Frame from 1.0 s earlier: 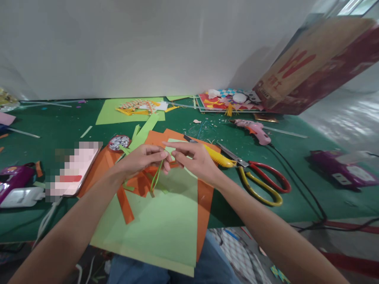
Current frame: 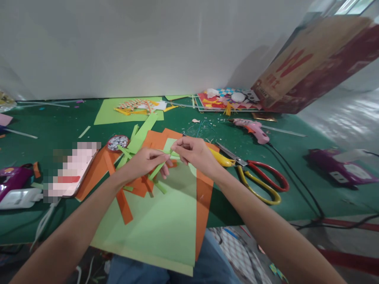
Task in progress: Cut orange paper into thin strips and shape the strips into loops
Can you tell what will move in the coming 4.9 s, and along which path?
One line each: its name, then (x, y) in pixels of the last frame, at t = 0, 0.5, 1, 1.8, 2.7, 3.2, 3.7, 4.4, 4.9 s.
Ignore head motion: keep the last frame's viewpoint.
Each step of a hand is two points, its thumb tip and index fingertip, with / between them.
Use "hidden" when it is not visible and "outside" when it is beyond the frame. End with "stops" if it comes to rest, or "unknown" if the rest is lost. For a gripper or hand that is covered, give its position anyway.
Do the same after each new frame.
narrow light green paper strip: (157, 170) (172, 149) (176, 145) (177, 144) (164, 153) (156, 150) stops
left hand: (170, 156)/(169, 171) (171, 156)/(168, 170) (167, 155)/(168, 168) (168, 154)/(168, 168) (144, 128)/(133, 149) (120, 119)/(103, 136) (120, 144)/(127, 145) (125, 154)/(139, 159) (115, 116)/(121, 114)
right hand: (172, 147)/(174, 152) (181, 137)/(184, 142) (189, 133)/(191, 136) (191, 132)/(192, 136) (181, 148)/(179, 151) (181, 153)/(179, 155) (168, 153)/(163, 155) (157, 164)/(155, 162) (161, 162)/(157, 165)

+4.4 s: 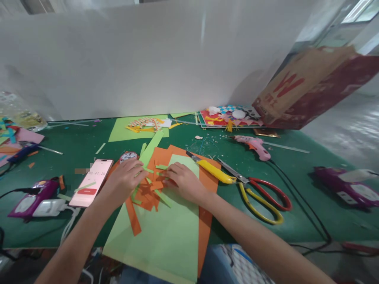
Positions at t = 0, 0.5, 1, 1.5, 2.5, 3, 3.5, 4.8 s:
narrow light green paper strip: hidden (147, 159) (180, 154) (178, 159) (184, 164) (182, 164) (170, 167) (173, 180)
left hand: (138, 172)/(149, 175) (133, 145)/(137, 143) (175, 164)/(172, 164) (177, 169)/(174, 172) (178, 177)/(177, 177) (176, 174)/(175, 175) (172, 166)/(169, 168) (178, 179)/(171, 181)
right hand: (164, 180)/(163, 178) (168, 178)/(165, 180) (174, 161)/(172, 167) (174, 163)/(178, 168) (191, 150)/(195, 156) (184, 155)/(190, 161) (172, 172)/(176, 177) (177, 172)/(174, 170)

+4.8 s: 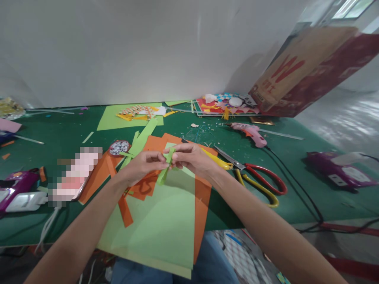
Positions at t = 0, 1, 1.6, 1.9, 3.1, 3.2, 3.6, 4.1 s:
narrow light green paper strip: (166, 166) (157, 171) stops
left hand: (171, 165)/(163, 167) (172, 161)/(167, 166) (166, 156)/(159, 160) (167, 150)/(168, 163) (167, 151)/(167, 161) (167, 151)/(167, 161) stops
right hand: (170, 157)/(167, 155) (167, 163)/(161, 159) (168, 152)/(170, 155) (168, 154)/(171, 158) (167, 153)/(158, 149) stops

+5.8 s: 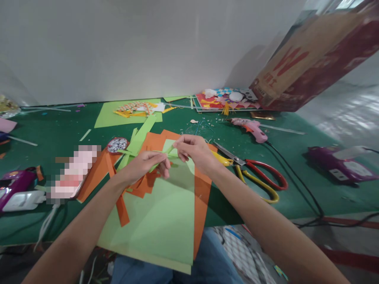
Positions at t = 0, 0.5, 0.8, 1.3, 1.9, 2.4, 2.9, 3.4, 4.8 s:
narrow light green paper strip: (162, 157) (172, 148) (173, 147) (175, 145) (175, 145) (175, 145) (171, 140) (173, 144) hidden
left hand: (168, 154)/(168, 170) (168, 156)/(167, 171) (168, 156)/(167, 171) (169, 155)/(166, 174) (166, 156)/(171, 170) (166, 154)/(169, 171) (160, 147)/(161, 167) (132, 126)/(136, 146) (127, 129)/(113, 147)
right hand: (173, 145)/(180, 150) (181, 139)/(188, 143) (186, 136)/(192, 140) (187, 134)/(196, 138) (188, 132)/(196, 138) (189, 133)/(194, 137) (187, 132)/(191, 137) (187, 132)/(191, 137) (151, 172)/(146, 167)

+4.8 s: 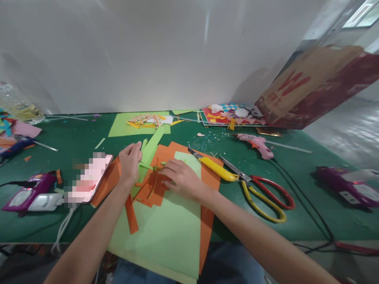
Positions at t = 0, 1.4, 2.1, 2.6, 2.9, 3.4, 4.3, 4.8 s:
thin orange paper strip: (153, 185) (155, 145) (154, 170) (160, 169) (167, 167) (166, 163) (163, 147) (164, 146)
narrow light green paper strip: hidden hidden hidden (180, 157) (187, 151) (186, 155) (176, 167) (173, 172)
left hand: (144, 142)/(130, 157) (163, 153)/(163, 154) (150, 141)/(151, 152) (148, 140)/(149, 150) (160, 148)/(160, 158) (164, 153)/(163, 156) (165, 151)/(166, 159) (166, 151)/(166, 159)
right hand: (162, 182)/(157, 176) (167, 170)/(160, 161) (160, 183)/(155, 181) (182, 155)/(177, 153) (189, 151)/(190, 143) (188, 151)/(187, 149) (174, 161)/(174, 165) (170, 162)/(168, 163)

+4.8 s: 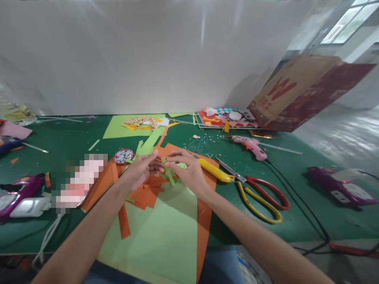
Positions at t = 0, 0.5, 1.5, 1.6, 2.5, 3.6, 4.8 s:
thin orange paper strip: (159, 145) (151, 144) (165, 156) (164, 156) (162, 156) hidden hidden
narrow light green paper strip: (169, 173) (155, 170) (158, 173) (158, 172) (153, 170) (164, 175) (161, 178)
left hand: (161, 151)/(162, 160) (156, 150)/(159, 157) (164, 157)/(166, 159) (163, 156)/(166, 160) (161, 154)/(162, 158) (171, 168)/(167, 173) (168, 159)/(166, 169)
right hand: (166, 162)/(163, 164) (169, 163)/(165, 159) (172, 159)/(169, 163) (167, 162)/(168, 158) (163, 167)/(164, 155) (170, 161)/(168, 164) (176, 156)/(181, 165)

